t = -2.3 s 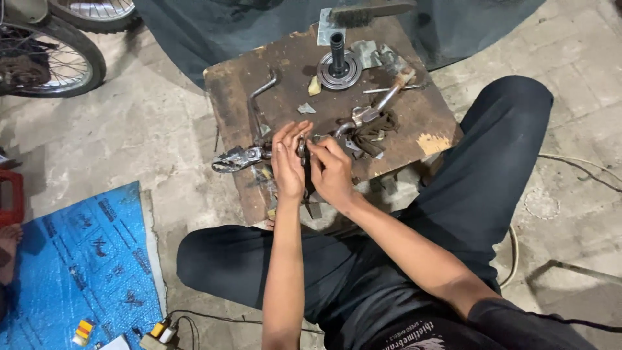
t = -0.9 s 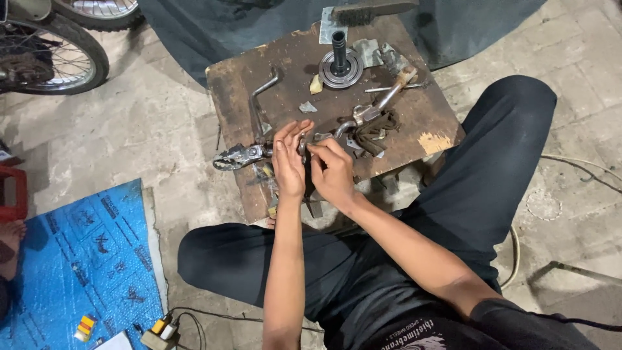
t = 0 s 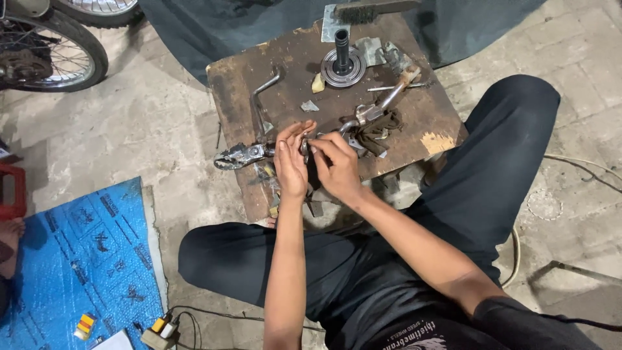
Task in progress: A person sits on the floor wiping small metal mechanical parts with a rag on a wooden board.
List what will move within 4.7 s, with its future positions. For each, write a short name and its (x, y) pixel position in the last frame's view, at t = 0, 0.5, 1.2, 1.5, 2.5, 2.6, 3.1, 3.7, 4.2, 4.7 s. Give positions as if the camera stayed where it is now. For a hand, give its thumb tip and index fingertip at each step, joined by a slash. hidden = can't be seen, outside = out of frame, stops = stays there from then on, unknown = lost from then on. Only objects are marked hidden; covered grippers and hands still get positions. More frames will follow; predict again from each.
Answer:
right hand: (315, 147)/(308, 142) (313, 138)/(310, 145) (309, 148)/(305, 153) (311, 145)/(304, 149) (312, 142)/(305, 147) (313, 145)/(307, 150) (310, 159)/(310, 164) (311, 155)/(309, 151) (309, 151)/(308, 148) (306, 148)/(310, 132)

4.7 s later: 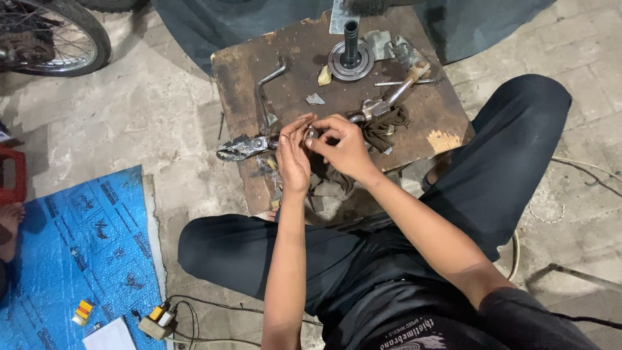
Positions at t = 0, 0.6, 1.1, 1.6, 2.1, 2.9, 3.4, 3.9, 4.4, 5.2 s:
left hand: (280, 134)/(304, 120) (281, 137)/(303, 123) (285, 136)/(307, 123) (284, 136)/(306, 121) (283, 135)/(305, 120) (282, 138)/(302, 123) (281, 137)/(301, 121) (283, 137)/(305, 123) (299, 133)/(305, 125) (305, 131)/(309, 130)
right hand: (308, 141)/(312, 126) (308, 140)/(309, 127) (312, 137)/(313, 129) (312, 140)/(316, 136) (311, 129)/(305, 126) (309, 131)/(305, 130) (310, 130)/(302, 133) (312, 131)/(310, 126) (315, 131)/(309, 128) (313, 133)/(314, 131)

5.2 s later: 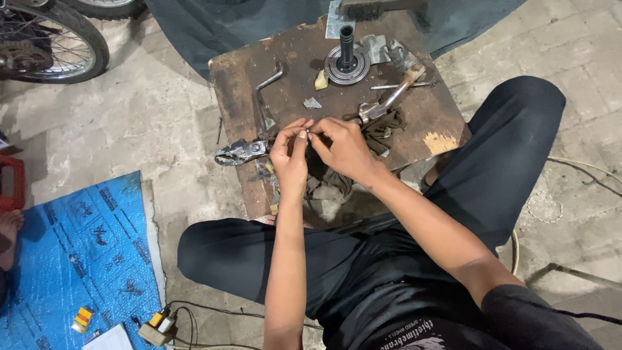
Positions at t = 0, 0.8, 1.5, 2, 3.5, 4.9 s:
left hand: (303, 132)/(307, 130) (305, 136)/(304, 132) (302, 138)/(306, 128) (301, 134)/(306, 126) (303, 113)/(307, 138) (311, 114)/(308, 137)
right hand: (312, 133)/(312, 132) (320, 135)/(323, 139) (320, 135)/(317, 130) (316, 144)/(311, 134) (320, 129)/(316, 131) (319, 134)/(317, 134)

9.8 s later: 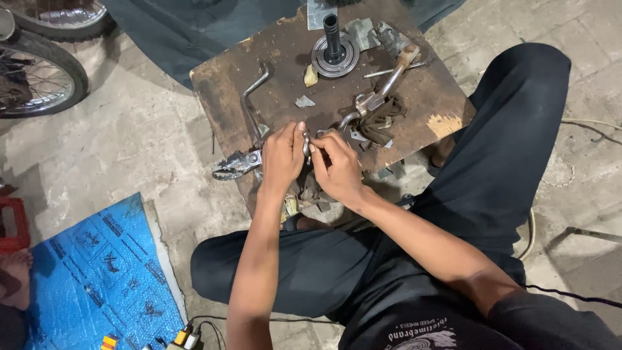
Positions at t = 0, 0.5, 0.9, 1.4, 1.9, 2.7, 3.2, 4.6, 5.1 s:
right hand: (312, 145)/(309, 143) (311, 140)/(307, 139) (311, 140)/(307, 141) (310, 137)/(304, 136) (319, 134)/(313, 134) (313, 150)/(310, 150) (323, 137)/(320, 137) (317, 153)/(315, 154) (314, 154)/(312, 156)

